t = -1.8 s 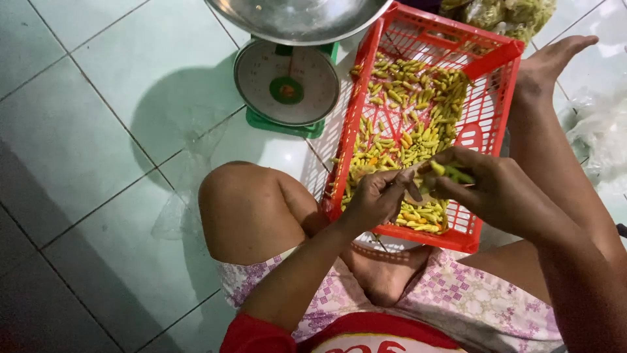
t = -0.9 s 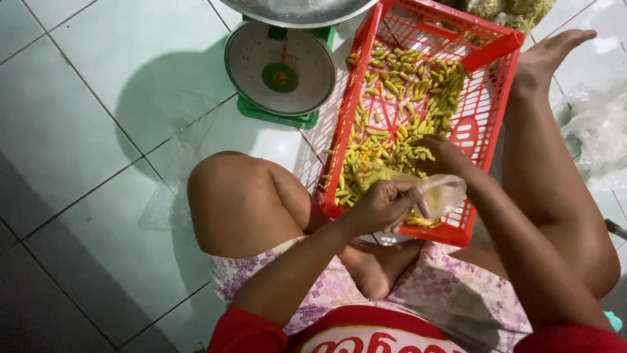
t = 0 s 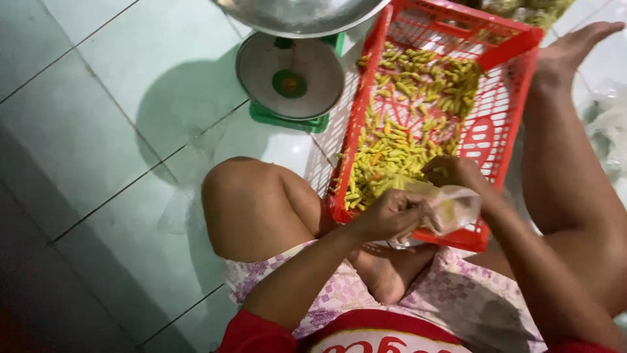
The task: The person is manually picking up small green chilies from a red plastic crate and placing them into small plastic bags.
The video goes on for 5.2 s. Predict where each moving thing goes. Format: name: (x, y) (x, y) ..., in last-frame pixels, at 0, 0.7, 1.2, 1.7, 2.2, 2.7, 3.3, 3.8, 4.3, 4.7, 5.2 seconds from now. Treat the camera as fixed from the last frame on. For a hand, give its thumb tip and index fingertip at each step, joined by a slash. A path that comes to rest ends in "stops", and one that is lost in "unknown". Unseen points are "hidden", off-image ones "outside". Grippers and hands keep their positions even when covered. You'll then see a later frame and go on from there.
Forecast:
small clear plastic bag: (431, 200) (405, 195) (398, 195) (401, 195) (403, 192) (407, 202) (410, 197) (404, 192) (406, 204) (407, 198) (408, 205)
handful of green chilies: (436, 172) (456, 194) hidden hidden hidden hidden hidden hidden hidden hidden hidden
handful of green chilies: hidden hidden hidden (371, 85) (357, 119) (399, 174) (468, 198) hidden hidden hidden hidden
handful of green chilies: hidden hidden hidden hidden hidden hidden hidden hidden (433, 82) (426, 93) (428, 148)
left hand: (426, 206)/(432, 221) (414, 206)/(425, 216) (413, 205)/(423, 224) (407, 202)/(418, 218) (414, 213)/(423, 217) (407, 206)/(419, 219) (417, 205)/(426, 225) (416, 204)/(426, 220) (412, 213)/(418, 233) (419, 211)/(422, 229) (422, 222)/(432, 234)
right hand: (425, 180)/(422, 173) (447, 206)/(445, 200) (472, 197)/(461, 196) (366, 94)/(357, 79) (348, 137)/(344, 109) (392, 188)/(387, 168) (465, 219)/(454, 197) (452, 220)/(443, 197) (430, 98)/(429, 87) (416, 94)/(432, 81) (425, 161)/(417, 145)

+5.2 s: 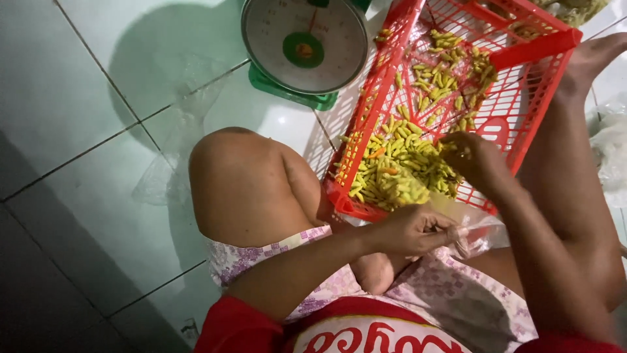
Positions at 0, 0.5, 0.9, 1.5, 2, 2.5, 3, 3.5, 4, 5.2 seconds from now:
small clear plastic bag: (441, 209) (445, 208) (443, 205) (433, 202) (431, 208) (427, 200) (425, 202) (411, 193) (451, 194) (455, 188)
handful of green chilies: (453, 149) (516, 188) (513, 240) (493, 232) hidden hidden hidden hidden hidden hidden
left hand: (455, 229)/(461, 243) (461, 241)/(469, 251) (459, 232)/(467, 244) (457, 227)/(466, 238) (460, 233)/(467, 251) (456, 228)/(464, 240) (460, 233)/(469, 249) (460, 233)/(468, 226) (423, 186)/(438, 155) (425, 188)/(442, 198)
right hand: (447, 161)/(443, 143) (525, 205)/(512, 178) (522, 266)/(504, 231) (499, 248)/(502, 222) (540, 214)/(538, 201) (496, 238)/(496, 232) (502, 245)/(494, 225) (480, 240)/(483, 221) (538, 211)/(536, 200) (531, 52)/(619, 52)

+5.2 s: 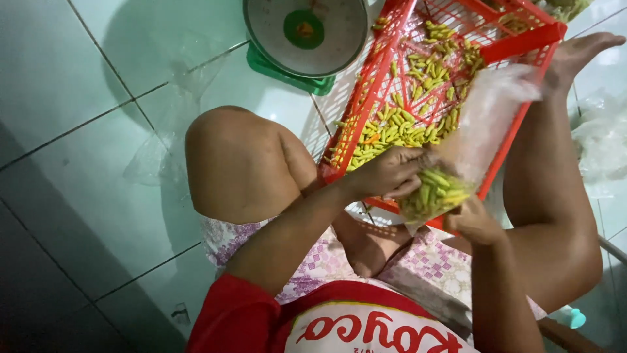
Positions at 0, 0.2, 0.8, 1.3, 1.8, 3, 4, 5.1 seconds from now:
small clear plastic bag: (453, 167) (450, 155) (468, 216) (482, 200) (465, 197) (427, 219) (451, 211) (412, 229)
left hand: (426, 160)/(442, 170) (414, 149)/(432, 148) (392, 122)/(398, 94) (397, 136)/(407, 106) (400, 135)/(406, 115) (429, 200)/(435, 202) (440, 198)/(440, 207) (409, 244)/(398, 241)
right hand: (528, 34)/(614, 33) (426, 177)/(426, 173) (483, 202)/(454, 198) (506, 195)/(474, 196) (497, 181)/(483, 177) (421, 201)/(401, 192) (500, 162)/(502, 164) (449, 226)/(435, 232)

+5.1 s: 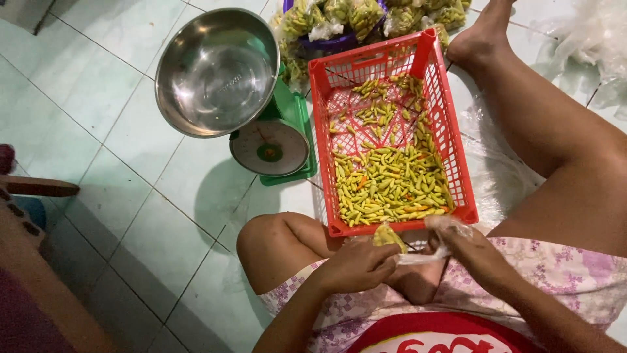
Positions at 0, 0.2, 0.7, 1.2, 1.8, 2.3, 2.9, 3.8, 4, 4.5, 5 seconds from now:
small clear plastic bag: (400, 247) (396, 253) (368, 240) (362, 224) (354, 203) (376, 206) (380, 211) (371, 222) (365, 234) (373, 245) (378, 227)
left hand: (391, 263)/(389, 264) (389, 272)/(388, 269) (347, 255)/(357, 241) (326, 237)/(339, 249) (318, 233)/(330, 235) (338, 237)/(349, 215) (356, 231)/(368, 233) (375, 253)/(359, 193) (382, 251)/(360, 189) (391, 254)/(381, 207) (381, 236)/(393, 233)
right hand: (440, 227)/(437, 239) (430, 237)/(425, 211) (410, 216)/(404, 204) (397, 245)/(394, 232) (430, 241)/(416, 226) (481, 198)/(469, 178) (438, 205)/(416, 151) (410, 232)/(385, 220) (401, 250)/(368, 236) (383, 256)/(353, 244) (412, 264)/(389, 203)

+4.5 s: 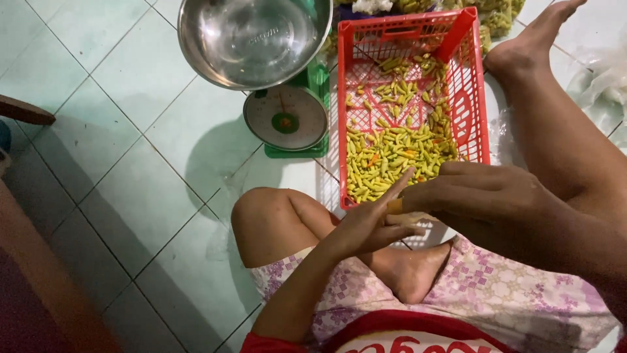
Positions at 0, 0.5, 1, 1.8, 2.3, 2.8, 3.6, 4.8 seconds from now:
small clear plastic bag: (407, 218) (403, 206) (429, 203) (463, 211) (430, 238) (424, 240) (420, 241) (538, 285)
left hand: (416, 233)/(410, 185) (404, 215)/(415, 215) (376, 180)/(387, 161) (362, 179)/(375, 162) (398, 232)/(417, 223) (401, 233)/(417, 231) (412, 240)/(424, 248) (491, 310)/(508, 306)
right hand: (430, 224)/(404, 206) (436, 245)/(416, 184) (437, 187)/(420, 203) (476, 207)/(454, 208) (428, 238)/(413, 237) (423, 233)/(419, 232) (444, 245)/(430, 228) (591, 12)/(561, 13)

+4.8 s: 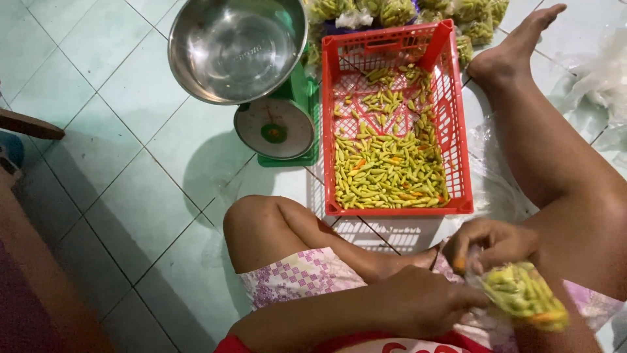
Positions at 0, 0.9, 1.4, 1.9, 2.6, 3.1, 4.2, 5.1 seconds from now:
small clear plastic bag: (514, 292) (410, 267) (400, 253) (399, 249) (407, 250) (423, 256) (425, 270) (419, 294)
left hand: (464, 318)/(482, 314) (397, 273)/(417, 278) (394, 266)/(420, 261) (401, 268)/(417, 263) (403, 278)/(424, 284) (411, 287)/(428, 292) (419, 308)/(424, 320) (415, 327)/(432, 328)
right hand: (565, 24)/(541, 23) (429, 271)/(420, 263) (422, 267)/(415, 261) (414, 279)/(416, 254) (424, 286)/(427, 260) (434, 295)/(439, 271) (433, 307)/(412, 273) (436, 322)/(428, 309)

